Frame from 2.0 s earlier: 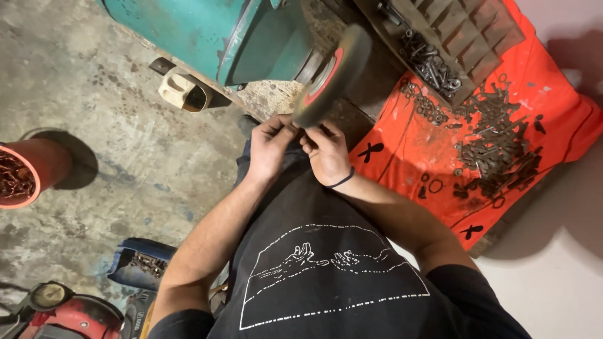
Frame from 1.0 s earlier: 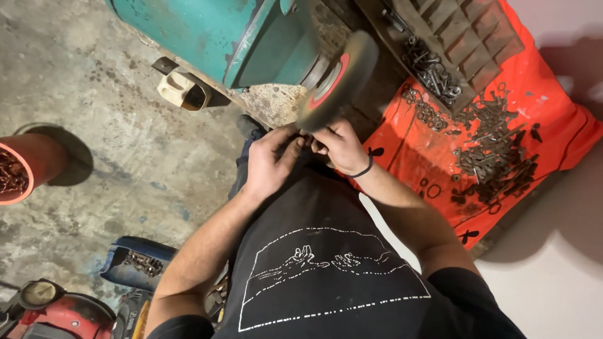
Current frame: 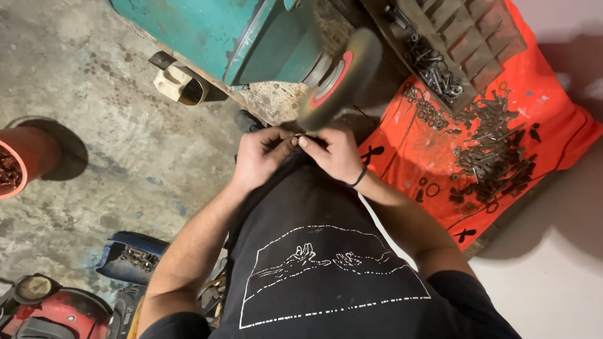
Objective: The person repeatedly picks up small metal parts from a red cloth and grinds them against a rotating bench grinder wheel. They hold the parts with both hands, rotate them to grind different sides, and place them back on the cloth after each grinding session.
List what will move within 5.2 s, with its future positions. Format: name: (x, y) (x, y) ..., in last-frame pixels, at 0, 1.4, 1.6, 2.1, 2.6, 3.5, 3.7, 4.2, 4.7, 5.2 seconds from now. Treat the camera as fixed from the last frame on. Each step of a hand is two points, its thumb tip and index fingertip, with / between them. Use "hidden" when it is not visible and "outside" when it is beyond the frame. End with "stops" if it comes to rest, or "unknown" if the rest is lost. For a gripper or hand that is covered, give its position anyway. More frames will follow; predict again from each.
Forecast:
left hand: (294, 140)/(293, 138) (297, 125)/(296, 125) (296, 125)/(297, 125) (299, 148)/(298, 140) (300, 153)/(304, 143) (301, 134)/(303, 136) (299, 132)/(299, 133) (299, 130)/(298, 133) (295, 136)/(294, 134) (295, 152)/(293, 148)
right hand: (302, 139)/(304, 136) (312, 125)/(310, 121) (312, 124)/(308, 122) (308, 143)/(311, 144) (313, 143)/(314, 149) (313, 131)/(306, 135) (314, 129)/(307, 132) (312, 125)/(309, 124) (309, 130)/(305, 130) (302, 150)/(303, 148)

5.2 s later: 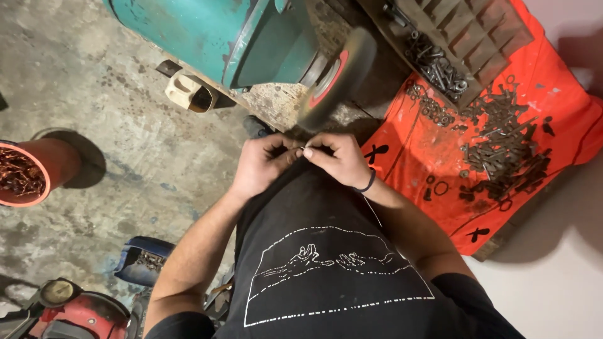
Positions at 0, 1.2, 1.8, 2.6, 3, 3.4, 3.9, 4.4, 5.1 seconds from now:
small metal nut: (302, 150) (303, 138) (307, 133) (307, 132) (307, 134) (307, 128) (305, 128) (326, 160) (448, 60)
left hand: (299, 154)/(298, 150) (301, 146)/(297, 144) (303, 138)/(303, 136) (302, 133)/(303, 131) (302, 139)/(302, 134) (301, 127)/(303, 125) (300, 129)/(302, 128) (321, 167)/(322, 161) (435, 72)/(445, 63)
right hand: (307, 152)/(308, 150) (310, 139)/(311, 136) (314, 131)/(312, 129) (315, 126)/(315, 127) (314, 130)/(312, 128) (314, 120)/(315, 120) (314, 121)/(315, 122) (333, 161)/(333, 159) (417, 178)/(416, 178)

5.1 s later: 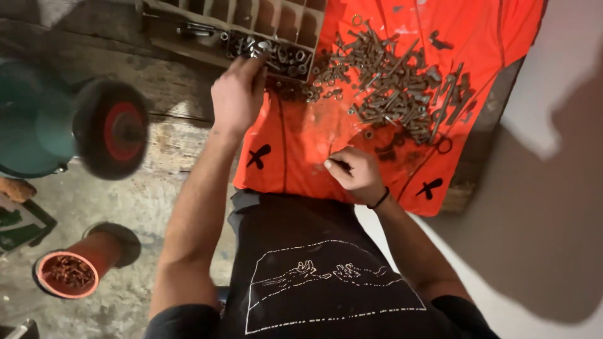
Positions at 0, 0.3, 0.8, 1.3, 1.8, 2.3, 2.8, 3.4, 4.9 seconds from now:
small rusty metal nut: hidden hidden hidden (291, 99) (243, 169) (219, 171) (208, 172) (207, 166) (211, 163)
left hand: (259, 71)/(262, 55) (259, 156)/(259, 147) (260, 167)/(259, 160) (264, 172)/(264, 164) (241, 177)/(244, 170) (216, 181)/(216, 178) (205, 180)/(204, 173) (201, 171)/(206, 169) (204, 169)/(206, 169)
right hand: (327, 163)/(330, 162) (314, 121)/(315, 113) (288, 114)/(289, 107) (292, 111)/(297, 103) (247, 171)/(249, 166) (226, 169)/(228, 168) (213, 168)/(215, 173) (211, 160)/(209, 163) (219, 158)/(217, 157)

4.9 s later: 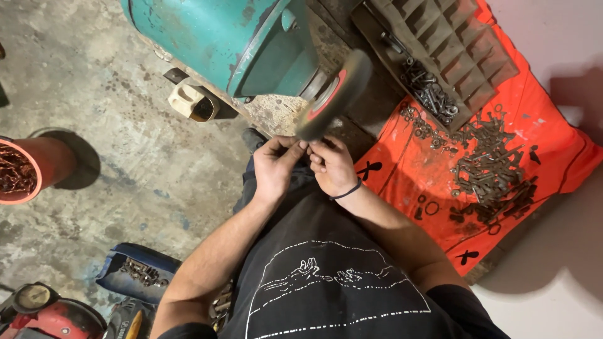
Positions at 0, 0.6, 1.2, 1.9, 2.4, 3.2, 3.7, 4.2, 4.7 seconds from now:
small rusty metal nut: (307, 143) (300, 160) (301, 161) (302, 162) (304, 155) (310, 151) stops
left hand: (302, 145)/(301, 145) (291, 166)/(291, 161) (296, 162)/(297, 161) (299, 169)/(295, 168) (300, 162)/(299, 154) (304, 150)/(303, 150) (303, 153)/(303, 153) (303, 149)/(302, 150) (302, 144)/(301, 145)
right hand: (314, 143)/(314, 141) (312, 160)/(306, 157) (302, 170)/(307, 156) (307, 162)/(306, 156) (312, 156)/(308, 158) (316, 148)/(313, 146) (318, 148)/(316, 146) (316, 148)/(315, 144) (316, 143)/(316, 141)

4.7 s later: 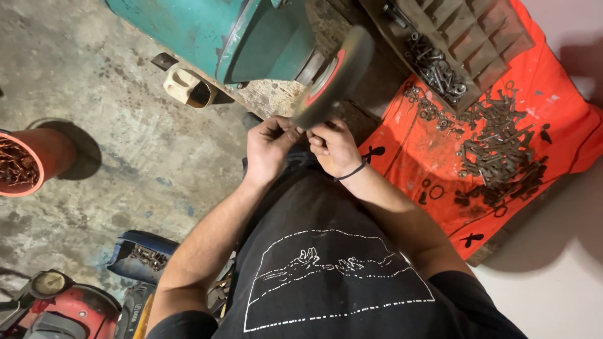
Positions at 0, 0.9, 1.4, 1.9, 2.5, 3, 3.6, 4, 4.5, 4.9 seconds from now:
right hand: (312, 126)/(313, 124) (303, 135)/(303, 129) (306, 133)/(297, 126) (304, 132)/(302, 133) (309, 132)/(311, 130) (307, 131)/(305, 133) (308, 132)/(310, 133) (310, 131)/(309, 128) (306, 134)/(303, 133) (309, 134)/(312, 133)

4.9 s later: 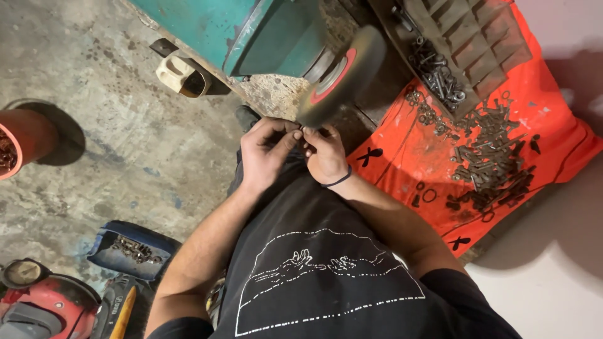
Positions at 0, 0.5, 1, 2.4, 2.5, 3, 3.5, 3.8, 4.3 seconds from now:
small rusty metal nut: (301, 130) (306, 126) (304, 130) (304, 128) (304, 129) (306, 127) (306, 138) (304, 146) (300, 136)
left hand: (299, 135)/(294, 131) (300, 125)/(293, 122) (295, 137)/(293, 129) (299, 133)/(294, 129) (300, 133)/(295, 129) (298, 128)/(293, 124) (291, 151)/(293, 133) (290, 161)/(298, 147) (296, 140)/(294, 130)
right hand: (307, 132)/(311, 131) (309, 128)/(307, 125) (306, 130)/(304, 133) (309, 127)/(309, 131) (309, 127)/(309, 127) (308, 128)/(303, 127) (317, 137)/(312, 134) (314, 149)/(307, 146) (306, 137)/(304, 141)

